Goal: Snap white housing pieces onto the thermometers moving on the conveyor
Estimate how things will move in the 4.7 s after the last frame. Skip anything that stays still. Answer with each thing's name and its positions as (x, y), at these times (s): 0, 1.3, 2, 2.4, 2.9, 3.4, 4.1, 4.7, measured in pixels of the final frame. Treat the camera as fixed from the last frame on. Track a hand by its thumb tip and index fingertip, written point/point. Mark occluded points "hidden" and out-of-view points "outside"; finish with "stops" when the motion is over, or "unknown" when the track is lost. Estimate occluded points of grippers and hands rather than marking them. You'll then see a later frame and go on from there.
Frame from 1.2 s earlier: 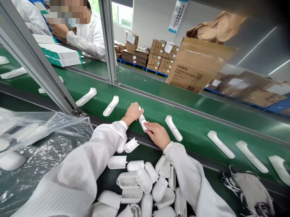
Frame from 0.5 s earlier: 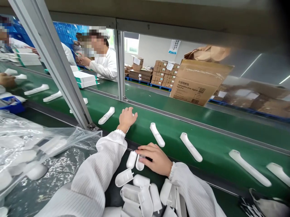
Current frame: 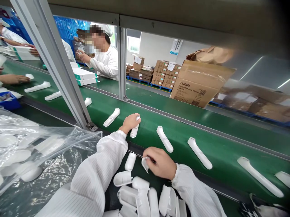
white thermometer: (135, 128) (276, 181) stops
white thermometer: (111, 117) hidden (142, 128) (148, 131) (155, 132) (242, 165) stops
white thermometer: (87, 102) (87, 102) (87, 102) (87, 102) (87, 102) (87, 102) (135, 126) (150, 132)
white plastic cover: (130, 161) (130, 161) (142, 153) (154, 139) (155, 136) hidden hidden hidden
white plastic cover: (123, 178) (123, 178) (123, 178) (123, 178) (123, 178) (131, 178) (146, 157) (156, 137)
left hand: (140, 119)/(140, 116) (144, 111)/(143, 108) (142, 118)/(139, 119) (148, 120)/(145, 121) (151, 122)/(148, 122) (140, 109)/(138, 109) (134, 117)/(132, 116) (148, 121)/(145, 121)
right hand: (148, 158)/(142, 159) (133, 159)/(130, 153) (142, 165)/(138, 160) (154, 144)/(152, 137) (155, 140)/(153, 135) (125, 187)/(120, 172) (138, 160)/(136, 153) (155, 139)/(154, 135)

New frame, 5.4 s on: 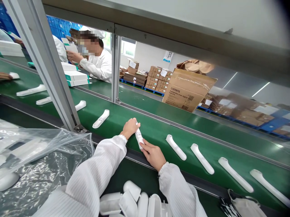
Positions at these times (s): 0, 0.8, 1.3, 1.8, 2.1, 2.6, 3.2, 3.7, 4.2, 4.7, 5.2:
white thermometer: (139, 137) (203, 164) stops
white thermometer: (101, 119) (101, 119) (115, 126) (125, 131) (135, 133) (142, 138) (159, 141) stops
white thermometer: (80, 106) (80, 106) (80, 106) (80, 106) (80, 106) (80, 106) (80, 106) (80, 106) (126, 133) (129, 132) (136, 136)
white plastic cover: hidden hidden hidden hidden hidden (169, 214) (169, 214) (168, 205) (172, 173) (145, 143) (145, 135)
left hand: (139, 124)/(136, 124) (138, 122)/(138, 125) (128, 114)/(126, 113) (130, 121)/(127, 122) (137, 123)/(133, 124) (143, 125)/(139, 125) (143, 124)/(141, 120) (141, 120)/(141, 118) (133, 121)/(131, 120) (133, 121)/(131, 123) (139, 124)/(136, 124)

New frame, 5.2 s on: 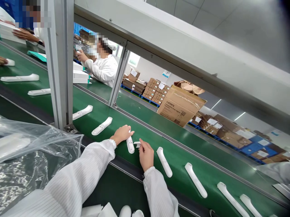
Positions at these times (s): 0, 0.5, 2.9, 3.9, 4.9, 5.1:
white thermometer: (130, 143) (132, 150) (244, 206) stops
white thermometer: (102, 126) (102, 126) (102, 126) (162, 155) (197, 176) (197, 176)
white thermometer: (82, 112) (82, 112) (82, 112) (82, 112) (144, 152) (147, 155)
white plastic cover: (137, 144) (134, 157) hidden hidden hidden hidden
white plastic cover: hidden hidden (168, 171) (151, 160) hidden hidden
white plastic cover: hidden hidden hidden hidden (159, 168) (151, 156)
left hand: (133, 131)/(130, 132) (135, 133)/(131, 133) (115, 174)/(128, 168) (153, 141)/(149, 139) (144, 138)/(142, 136) (144, 138)/(142, 139)
right hand: (142, 146)/(138, 140) (136, 163)/(133, 154) (168, 169)/(166, 162) (150, 165)/(150, 153) (161, 168)/(156, 162) (154, 158)/(151, 152)

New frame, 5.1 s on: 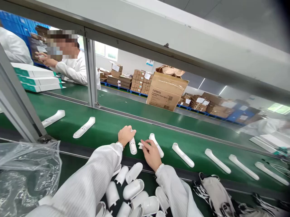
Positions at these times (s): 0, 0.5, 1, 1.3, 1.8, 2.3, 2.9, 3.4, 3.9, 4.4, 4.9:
white thermometer: (132, 145) (140, 145) (144, 145) (147, 148) (160, 153) stops
white thermometer: (84, 127) (84, 127) (84, 127) (84, 127) (84, 127) (116, 140) (122, 140) (133, 140) (145, 144) stops
white plastic cover: (142, 145) (143, 153) (146, 149) hidden hidden hidden hidden hidden hidden hidden hidden
white plastic cover: (134, 172) (134, 172) (134, 172) (132, 176) (145, 160) (142, 147) (132, 146) (139, 145) hidden hidden hidden
white plastic cover: hidden hidden hidden hidden (135, 176) (135, 176) (135, 176) (135, 176) (134, 175) (139, 165) (146, 154)
left hand: (134, 130)/(132, 132) (140, 131)/(137, 134) (145, 136)/(142, 136) (145, 141)/(145, 138) (134, 130)/(135, 130) (123, 129)/(122, 128) (131, 131)/(130, 130) (138, 132)/(136, 131) (130, 125)/(131, 124) (130, 126)/(130, 120) (137, 130)/(137, 123)
right hand: (145, 146)/(141, 141) (143, 157)/(141, 147) (147, 153)/(144, 147) (140, 167)/(135, 166) (148, 154)/(146, 155) (145, 148)/(143, 143) (135, 153)/(131, 145) (139, 152)/(136, 146) (136, 165)/(133, 162) (140, 163)/(135, 159) (147, 152)/(144, 146)

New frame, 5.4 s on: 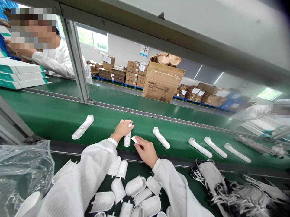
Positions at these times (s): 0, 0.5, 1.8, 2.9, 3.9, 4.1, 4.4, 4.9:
white thermometer: (128, 137) (132, 137) (162, 143) stops
white thermometer: (83, 127) (83, 127) (110, 135) (123, 133) (125, 135) stops
white plastic cover: hidden hidden (135, 142) (128, 138) hidden hidden hidden hidden
left hand: (132, 124)/(132, 124) (133, 125)/(130, 125) (117, 119)/(115, 123) (126, 120)/(122, 125) (111, 101)/(91, 95) (114, 102)/(92, 99) (115, 107)/(92, 104) (123, 116)/(104, 112)
right hand: (136, 144)/(133, 137) (135, 146)/(131, 139) (137, 143)/(133, 137) (128, 146)/(124, 141) (125, 179)/(118, 170) (125, 180)/(118, 170) (124, 177)/(118, 168) (126, 170)/(121, 160)

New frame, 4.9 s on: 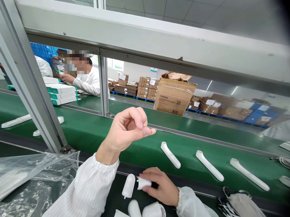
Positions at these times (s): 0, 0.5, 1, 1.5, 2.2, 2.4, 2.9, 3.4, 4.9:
white plastic cover: (145, 183) (177, 154) (178, 164) (178, 165) (177, 168) (177, 168) (175, 169) (174, 165) (171, 164)
left hand: (152, 134)/(136, 129) (146, 148)/(142, 139) (147, 158)/(153, 149) (137, 162)/(147, 150) (133, 150)/(142, 141) (135, 153)/(144, 143) (139, 155)/(148, 145) (165, 142)/(160, 145) (162, 150)/(153, 155)
right hand: (144, 188)/(139, 176) (183, 159)/(177, 140) (185, 165)/(178, 146) (176, 172)/(176, 149) (176, 175)/(179, 153) (177, 174)/(178, 153) (175, 174)/(176, 155) (173, 171)/(177, 152) (171, 170)/(172, 156)

